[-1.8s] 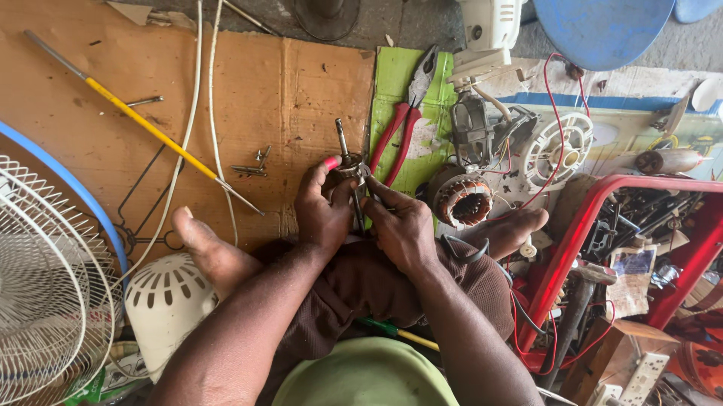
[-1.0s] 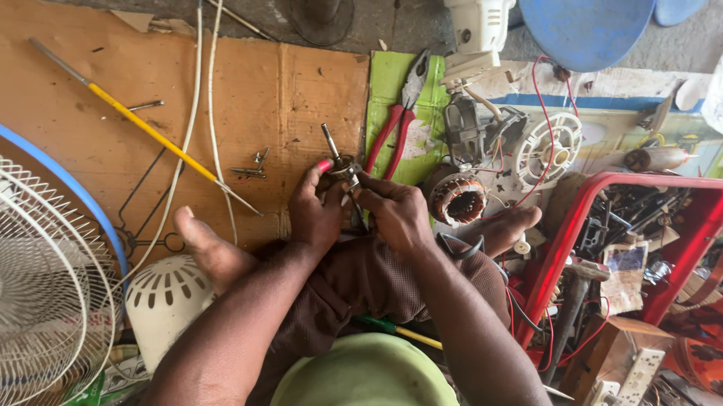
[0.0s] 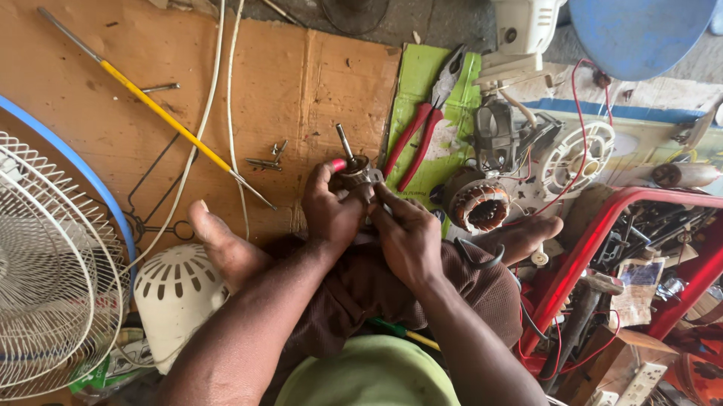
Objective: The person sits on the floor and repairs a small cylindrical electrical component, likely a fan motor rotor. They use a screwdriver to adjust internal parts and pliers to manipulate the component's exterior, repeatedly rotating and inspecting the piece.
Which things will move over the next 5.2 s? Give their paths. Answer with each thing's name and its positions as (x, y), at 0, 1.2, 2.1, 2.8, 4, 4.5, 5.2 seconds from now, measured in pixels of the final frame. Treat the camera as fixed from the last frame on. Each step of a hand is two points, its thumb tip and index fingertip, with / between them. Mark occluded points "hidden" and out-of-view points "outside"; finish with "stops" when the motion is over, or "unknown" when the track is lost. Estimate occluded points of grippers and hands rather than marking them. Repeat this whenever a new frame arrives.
metal motor rotor with shaft: (355, 174) (357, 167) (360, 174) (369, 164) (371, 160) (371, 163) (349, 144)
flat dark metal blade: (377, 180) (377, 167) (381, 167) (449, 170) (434, 189) (456, 174) (419, 177)
left hand: (366, 177)/(348, 153) (380, 164)/(354, 146) (388, 174)/(360, 156) (372, 190)/(360, 149) (364, 183)/(353, 127) (365, 190)/(350, 126) (347, 169)/(330, 115)
right hand: (369, 205)/(374, 182) (377, 176)/(375, 163) (384, 179)/(381, 169) (412, 175)/(424, 170) (392, 196)/(393, 186) (420, 174)/(425, 158) (536, 260)/(544, 256)

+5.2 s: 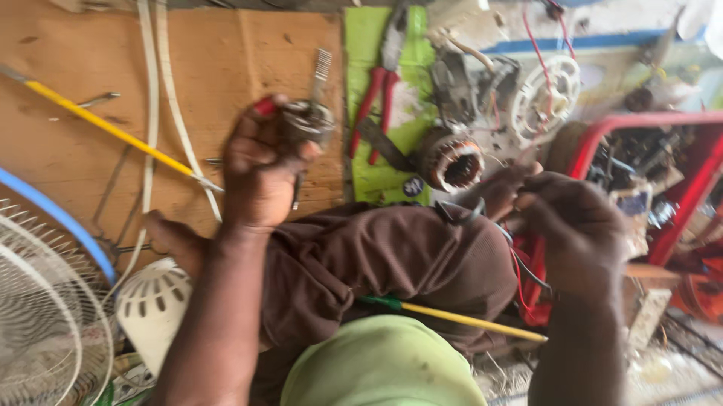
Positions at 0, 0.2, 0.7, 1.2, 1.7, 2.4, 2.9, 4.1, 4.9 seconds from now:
metal motor rotor with shaft: (307, 124) (287, 125) (224, 111) (228, 134) (298, 129) (305, 128) (301, 130) (312, 127) (315, 130)
black-handled pliers with red collars: hidden hidden hidden hidden (488, 286) (650, 213) (438, 156) (384, 148) (387, 148)
left hand: (310, 149)/(282, 97) (285, 145)/(261, 104) (205, 122)/(196, 117) (209, 123)/(216, 102) (280, 126)/(269, 100) (298, 117)/(282, 95) (300, 113)/(281, 113) (311, 115)/(284, 105) (306, 118)/(288, 107)
right hand: (518, 206)/(525, 201) (569, 265)/(571, 253) (513, 317)/(501, 302) (452, 245)/(465, 249) (485, 279)/(488, 269) (699, 247)/(713, 217) (429, 209)/(433, 190) (416, 179)/(399, 156) (414, 188)/(396, 185)

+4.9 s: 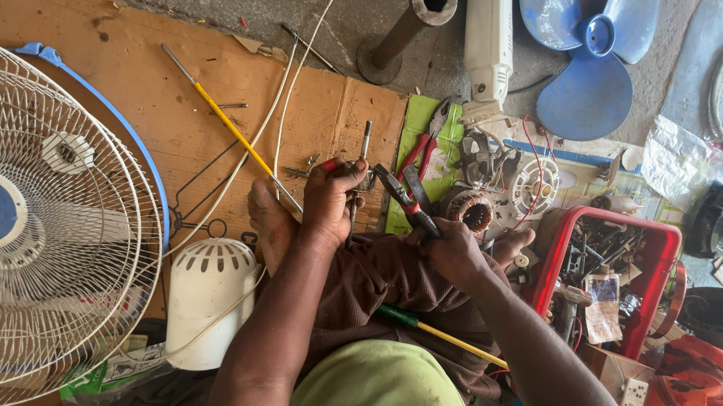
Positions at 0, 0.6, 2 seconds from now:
black-handled pliers with red collars: (410, 208) (404, 206) (441, 198)
left hand: (360, 165)/(343, 159) (351, 160)/(343, 149) (327, 148)/(351, 141)
right hand: (428, 245)/(413, 239) (422, 260)/(406, 244) (443, 262)/(440, 240)

